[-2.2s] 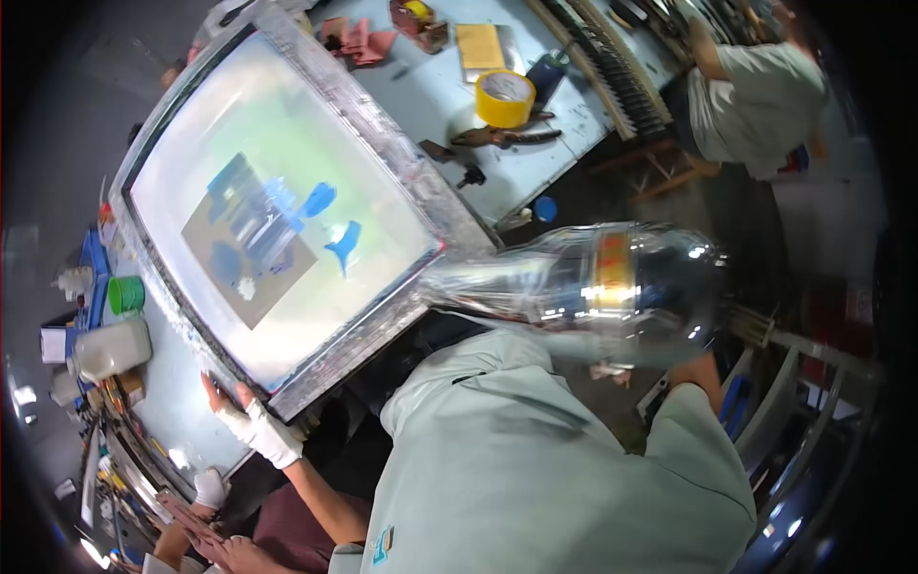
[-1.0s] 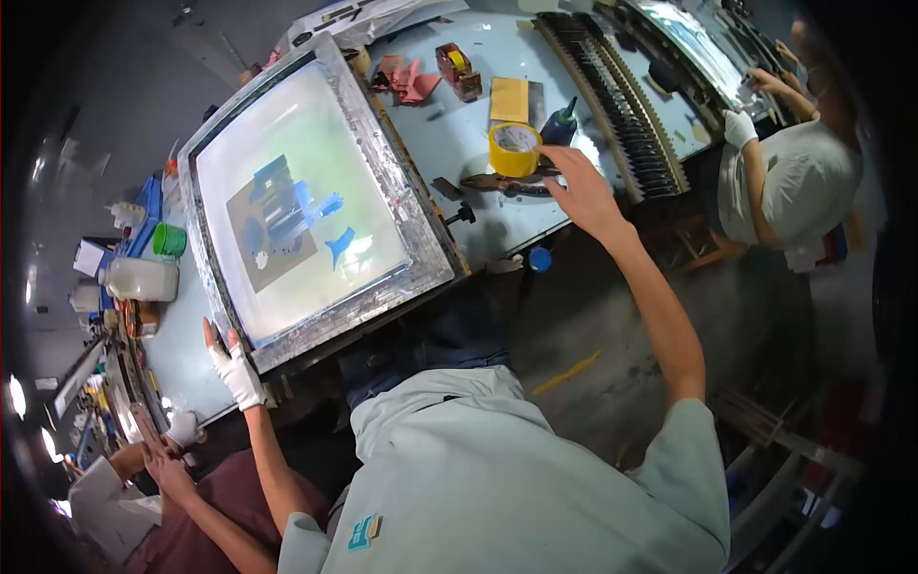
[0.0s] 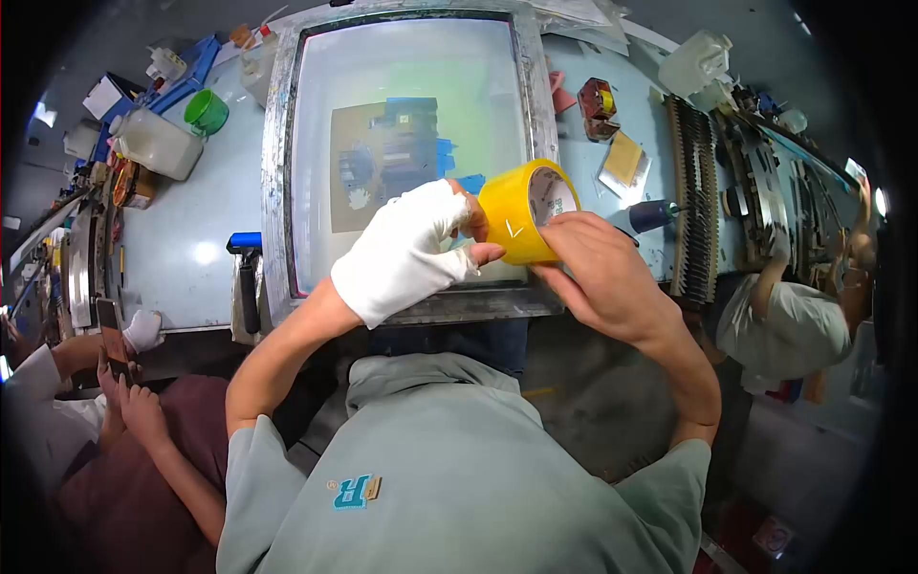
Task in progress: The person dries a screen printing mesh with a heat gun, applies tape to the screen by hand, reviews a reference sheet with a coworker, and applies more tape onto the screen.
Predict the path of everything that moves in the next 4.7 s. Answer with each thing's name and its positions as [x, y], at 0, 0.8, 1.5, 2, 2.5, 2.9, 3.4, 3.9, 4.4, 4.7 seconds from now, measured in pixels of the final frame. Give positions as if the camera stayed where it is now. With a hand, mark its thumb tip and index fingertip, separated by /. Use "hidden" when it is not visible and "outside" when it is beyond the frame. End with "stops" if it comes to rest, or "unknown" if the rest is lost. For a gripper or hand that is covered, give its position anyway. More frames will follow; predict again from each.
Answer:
yellow tape roll: [528, 212] [498, 261] [627, 183] [585, 185] [585, 185] [585, 185] hidden hidden hidden hidden
small metal blade: [547, 210] [547, 210] [547, 210] hidden hidden hidden [550, 180] [550, 188] [543, 188] [549, 199]
left hand: [489, 257]/[476, 231] [434, 261]/[400, 247] [213, 184]/[210, 200] [212, 206]/[220, 203] [211, 198]/[217, 195] [218, 203]/[223, 204] [224, 202]/[230, 206] stops
right hand: [546, 270]/[543, 240] [496, 249]/[482, 220] [630, 162]/[639, 157] [599, 151]/[590, 154] [562, 200]/[556, 189] [565, 206]/[567, 194] [557, 164]/[557, 171] [546, 164]/[560, 171] stops

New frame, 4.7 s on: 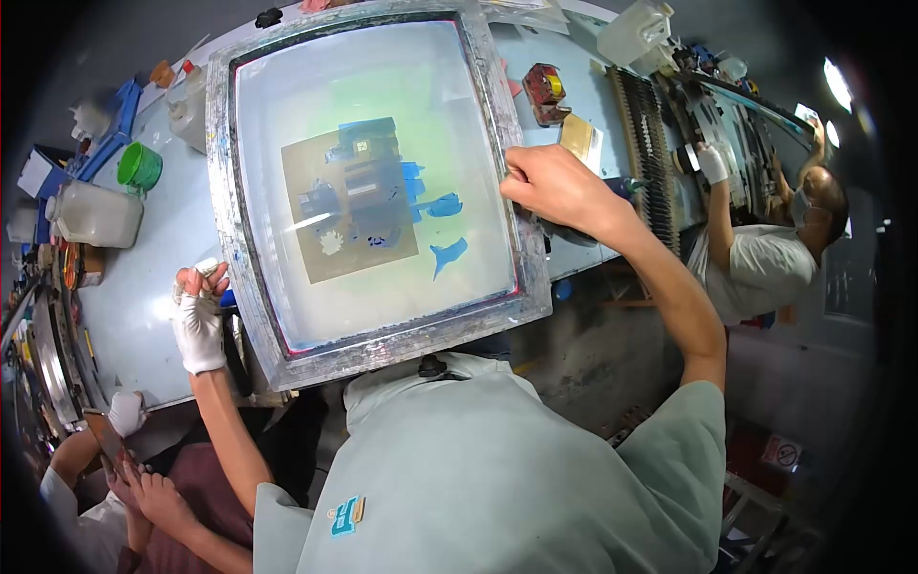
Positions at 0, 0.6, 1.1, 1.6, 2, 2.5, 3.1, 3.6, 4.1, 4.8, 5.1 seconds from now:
small metal blade: [523, 206] [533, 222] stops
clear tape strip: [351, 215] [358, 213] [339, 54] [346, 53] [347, 54] [348, 53] [347, 47] [343, 47] [345, 48] [347, 45] [349, 42]
left hand: [189, 273]/[196, 281] [169, 255]/[176, 253] [175, 105]/[184, 111] [191, 87]/[197, 93] [191, 88]/[199, 92] [191, 91]/[201, 89] [194, 90]/[202, 96] [195, 89]/[200, 97] [193, 90]/[202, 90] [211, 63]/[211, 88] [168, 43]/[176, 72]
right hand: [515, 178]/[532, 177] [533, 192]/[549, 183] [473, 13]/[479, 29] [458, 18]/[474, 34] [461, 19]/[474, 36] [457, 22]/[472, 37] [457, 25]/[471, 31] [373, 71]/[397, 31] [310, 88]/[344, 40] [237, 112]/[247, 68] [235, 112]/[246, 69]

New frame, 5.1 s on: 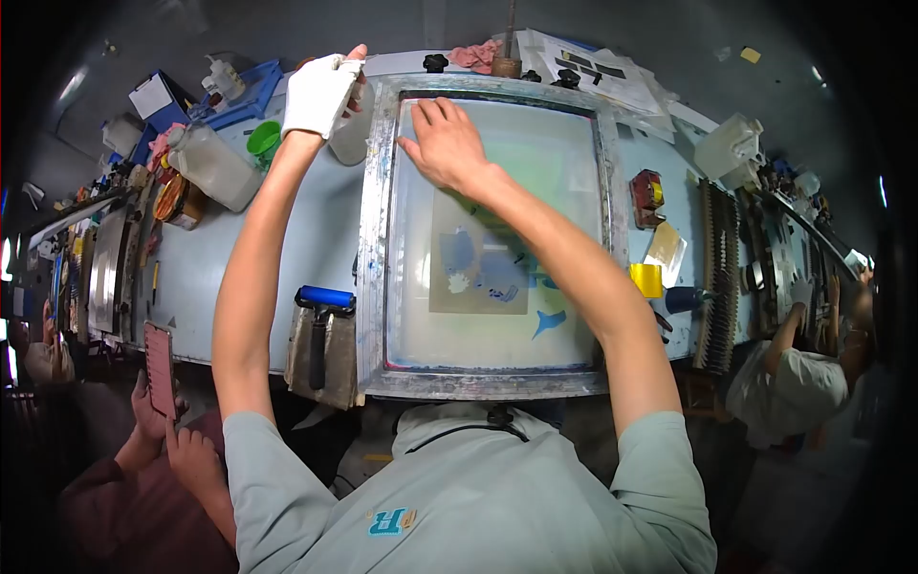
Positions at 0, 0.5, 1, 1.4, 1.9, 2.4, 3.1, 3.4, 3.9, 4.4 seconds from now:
yellow tape roll: [645, 280] [645, 280] [645, 280] [645, 280] [645, 280] [645, 280] [645, 280] [654, 290] [672, 288] [675, 290]
left hand: [368, 52]/[364, 81] [411, 116]/[373, 70] [402, 111]/[376, 68] [408, 108]/[376, 71] [403, 106]/[372, 72] [398, 99]/[366, 80] [464, 119]/[467, 94] [601, 243]/[597, 239] [591, 244]/[593, 242] [584, 246]/[591, 242]
right hand: [402, 140]/[420, 106] [422, 142]/[426, 111] [487, 145]/[501, 115] [413, 129]/[416, 110] [462, 148]/[466, 116] [595, 127]/[616, 110] [642, 194]/[642, 183] [640, 287]/[634, 264] [658, 296]/[651, 277] [655, 304]/[649, 285]

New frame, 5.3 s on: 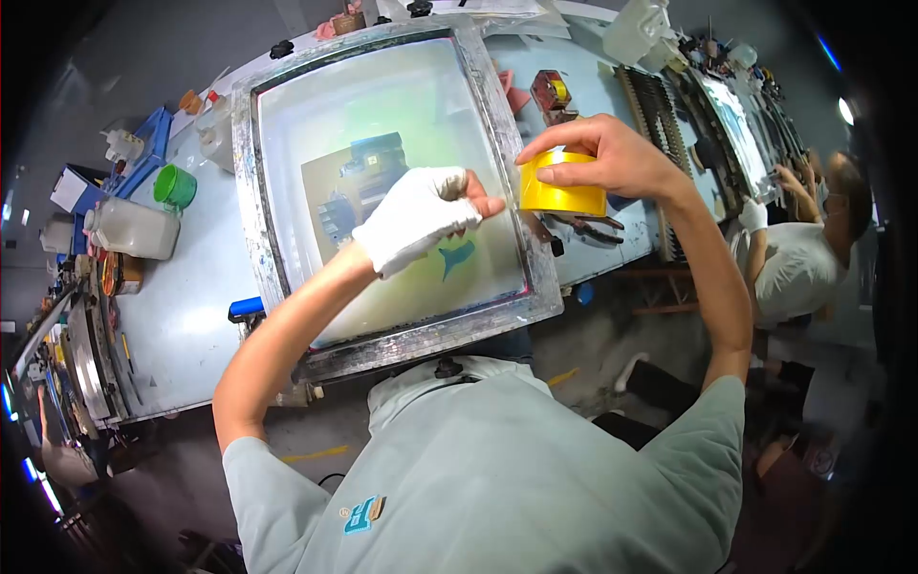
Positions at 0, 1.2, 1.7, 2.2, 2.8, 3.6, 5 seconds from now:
yellow tape roll: [562, 182] [551, 159] stops
small metal blade: [535, 227] [529, 222] [517, 169] [514, 175] [505, 114] hidden hidden
clear tape strip: hidden [362, 220] [349, 226] [351, 223] [334, 217] [303, 242] [316, 231]
left hand: [501, 210]/[475, 221] [208, 265]/[205, 278] [208, 267]/[204, 279] [204, 268]/[203, 280] [195, 273]/[189, 291] [306, 383]/[324, 391] [340, 358]/[359, 368]
right hand: [546, 181]/[526, 164] [535, 232]/[557, 226] [512, 155]/[530, 169] [510, 157]/[530, 162] [505, 112]/[527, 114] [307, 67]/[304, 69] [283, 101]/[288, 96]

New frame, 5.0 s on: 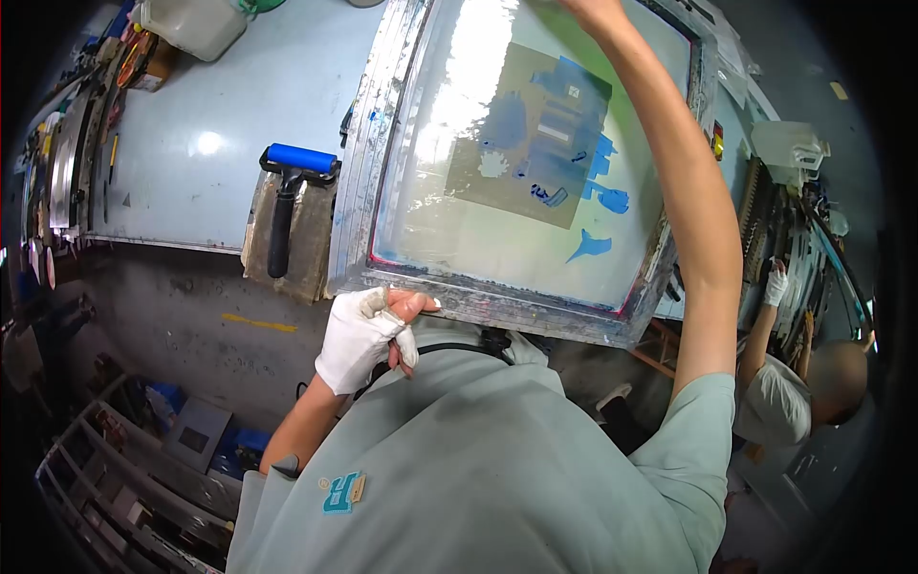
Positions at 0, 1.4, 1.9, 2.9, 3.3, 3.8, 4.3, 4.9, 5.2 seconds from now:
yellow tape roll: [717, 141] [717, 141] [717, 141] [717, 141] [709, 221] [712, 224] [732, 246] [720, 269] [707, 228]
clear tape strip: [466, 122] [453, 117] [432, 139] [468, 101] [468, 101] [468, 101] [468, 101] hidden hidden
clear tape strip: hidden hidden hidden hidden hidden hidden hidden [671, 226] [620, 175]
left hand: [420, 295]/[429, 310] [417, 296]/[428, 310] [402, 289]/[428, 307] [366, 267]/[412, 285] [528, 13]/[527, 33] [585, 108]/[582, 122] [612, 271]/[612, 279] [635, 192]/[603, 209] [511, 134]/[478, 133]
right hand: outside outside [429, 181]/[432, 73] [537, 266]/[560, 171] [706, 206]/[708, 186] [704, 204]/[703, 193] [722, 231]/[722, 207] [731, 249]/[725, 240] [713, 192]/[713, 193]

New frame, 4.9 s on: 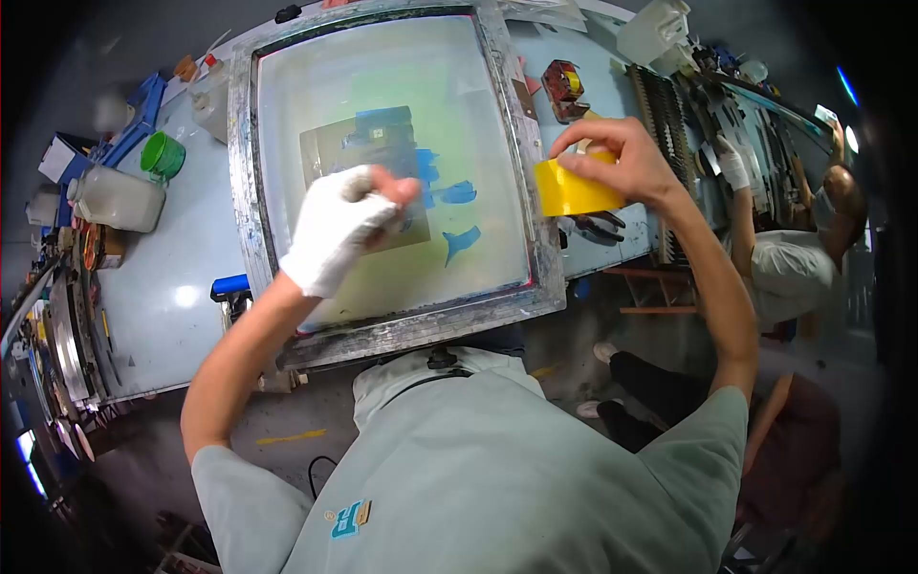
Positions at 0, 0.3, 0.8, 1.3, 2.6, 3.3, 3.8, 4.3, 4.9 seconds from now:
yellow tape roll: [577, 184] [570, 157] stops
small metal blade: [524, 99] [524, 99] [536, 165] [542, 213] [544, 200] [544, 200] [544, 200] hidden hidden
clear tape strip: [476, 184] [437, 172] [428, 177] [421, 199] [360, 107] [361, 109] [368, 102] [358, 94] [368, 85]
left hand: [408, 184]/[398, 212] [328, 200]/[310, 212] [328, 204]/[312, 211] [328, 206]/[310, 214] [287, 127]/[271, 125] [288, 129]/[272, 129] [303, 120]/[269, 129] [292, 131]/[275, 126] [298, 112]/[288, 109]
right hand: [569, 159]/[564, 155] [548, 124]/[557, 124] [528, 148]/[549, 162] [534, 193]/[557, 196] [435, 83]/[461, 90] [435, 85]/[461, 91] [434, 83]/[463, 91] [444, 80]/[471, 84] [442, 79]/[469, 83]

